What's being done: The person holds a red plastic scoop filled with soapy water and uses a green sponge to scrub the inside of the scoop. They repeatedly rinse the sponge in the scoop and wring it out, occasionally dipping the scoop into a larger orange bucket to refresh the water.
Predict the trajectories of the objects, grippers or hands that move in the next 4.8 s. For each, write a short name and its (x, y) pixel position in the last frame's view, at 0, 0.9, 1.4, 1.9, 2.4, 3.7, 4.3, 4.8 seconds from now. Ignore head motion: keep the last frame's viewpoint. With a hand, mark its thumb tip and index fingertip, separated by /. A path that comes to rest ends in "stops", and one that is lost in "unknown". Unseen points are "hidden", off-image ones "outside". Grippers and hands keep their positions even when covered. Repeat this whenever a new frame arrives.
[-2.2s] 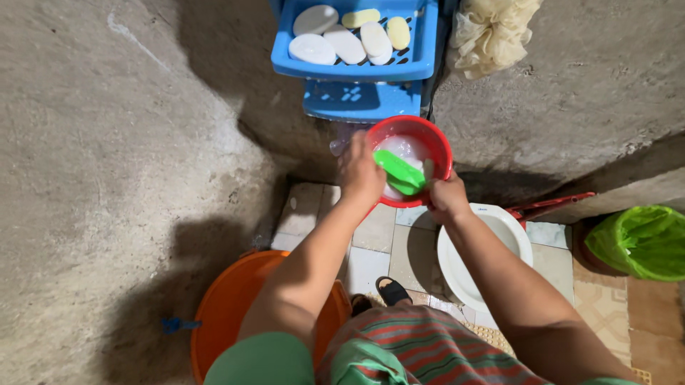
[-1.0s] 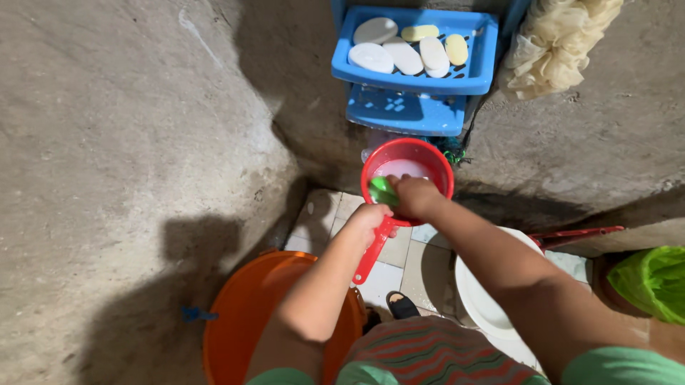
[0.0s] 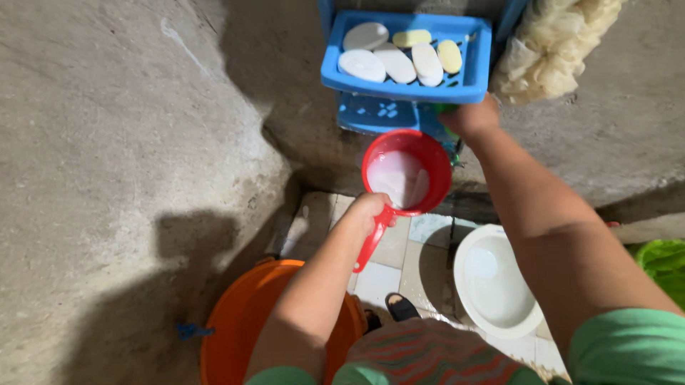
red plastic scoop: (406, 176) (390, 186) (392, 187) (377, 191) (367, 199) (385, 175) (395, 174) (377, 156)
green scrub brush: (444, 110) (410, 114) (383, 110) (410, 128) (340, 137) (430, 123) (379, 179) (411, 92)
left hand: (389, 201)/(393, 204) (377, 209)/(381, 211) (381, 210)/(385, 210) (366, 215)/(369, 218) (358, 217)/(367, 221) (376, 198)/(381, 203) (385, 201)/(389, 205) (369, 181)/(376, 184)
right hand: (436, 114)/(440, 94) (400, 120)/(412, 96) (374, 132)/(382, 113) (429, 153)/(420, 124) (359, 149)/(340, 135) (433, 140)/(443, 122) (393, 201)/(392, 179) (401, 104)/(410, 73)

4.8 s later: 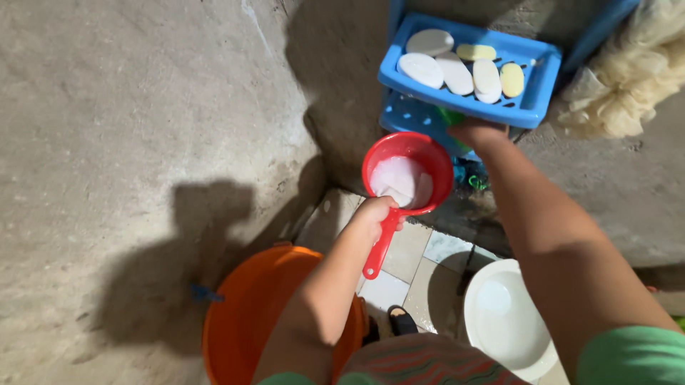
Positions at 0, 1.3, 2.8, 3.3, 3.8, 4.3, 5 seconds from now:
red plastic scoop: (406, 179) (406, 176) (403, 182) (405, 180) (406, 179) (388, 188) (385, 188)
green scrub brush: (454, 122) hidden (389, 117) (485, 140) (491, 147) (442, 172) (466, 178)
left hand: (393, 201)/(399, 205) (391, 199)/(395, 204) (389, 202)/(394, 207) (389, 203)/(395, 208) (393, 203)/(398, 208) (378, 208)/(383, 213) (376, 211)/(383, 214)
right hand: (442, 132)/(457, 104) (447, 97)/(460, 73) (395, 136)/(401, 115) (485, 146)/(506, 139) (466, 167)/(497, 158) (438, 195)/(460, 167) (455, 193)/(479, 184)

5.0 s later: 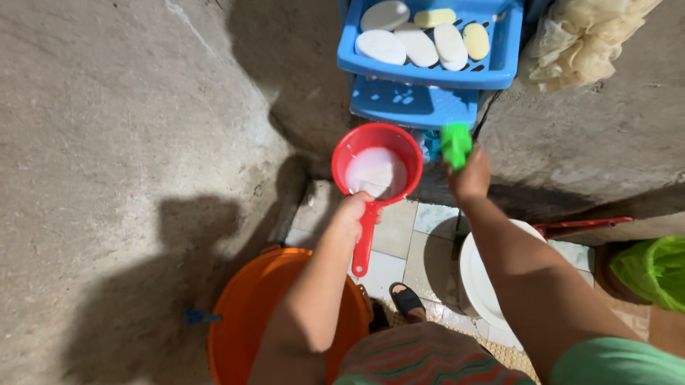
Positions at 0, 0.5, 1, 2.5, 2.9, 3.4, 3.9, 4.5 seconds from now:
red plastic scoop: (376, 169) (370, 174) (369, 175) (398, 145) (397, 150) (391, 158) (384, 156) (399, 155)
green scrub brush: (456, 145) (422, 137) (415, 128) (378, 63) (398, 79) (422, 100) (445, 120) (478, 129)
left hand: (370, 194)/(377, 196) (364, 201)/(369, 204) (363, 201)/(368, 204) (387, 174)/(390, 174) (391, 174)/(394, 174) (378, 166)/(390, 184) (376, 182)/(380, 184) (387, 182)/(390, 181)
right hand: (448, 163)/(470, 149) (418, 151)/(438, 127) (439, 136)/(425, 112) (390, 95)/(388, 45) (366, 81)/(361, 71) (364, 94)/(359, 88) (447, 142)/(460, 113) (474, 133)/(490, 127)

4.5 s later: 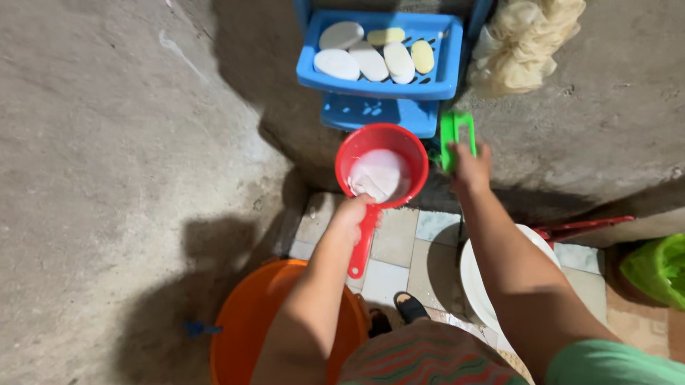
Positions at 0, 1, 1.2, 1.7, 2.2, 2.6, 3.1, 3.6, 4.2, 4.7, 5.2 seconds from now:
red plastic scoop: (381, 170) (380, 172) (380, 172) (393, 176) (385, 178) (372, 182) (381, 192) (374, 184) (366, 171) (368, 154) (354, 161)
green scrub brush: (457, 139) (441, 145) (447, 138) (375, 180) (384, 175) (371, 177) (362, 187) (384, 166) (409, 145) (417, 137) (417, 134)
left hand: (371, 197)/(375, 195) (371, 197)/(375, 202) (370, 198)/(376, 202) (378, 205)/(380, 204) (375, 207)/(373, 196) (370, 211)/(375, 213) (371, 219)/(374, 219) (369, 207)/(373, 208) (356, 197)/(361, 198) (359, 181)/(362, 181) (348, 187)/(353, 188)
right hand: (452, 143)/(470, 135) (430, 158)/(453, 148) (436, 146)/(463, 136) (385, 198)/(383, 172) (419, 170)/(415, 159) (405, 162)/(404, 149) (380, 212)/(379, 175) (385, 167)/(389, 158) (414, 131)/(410, 123) (422, 117)/(409, 117) (430, 123)/(420, 122)

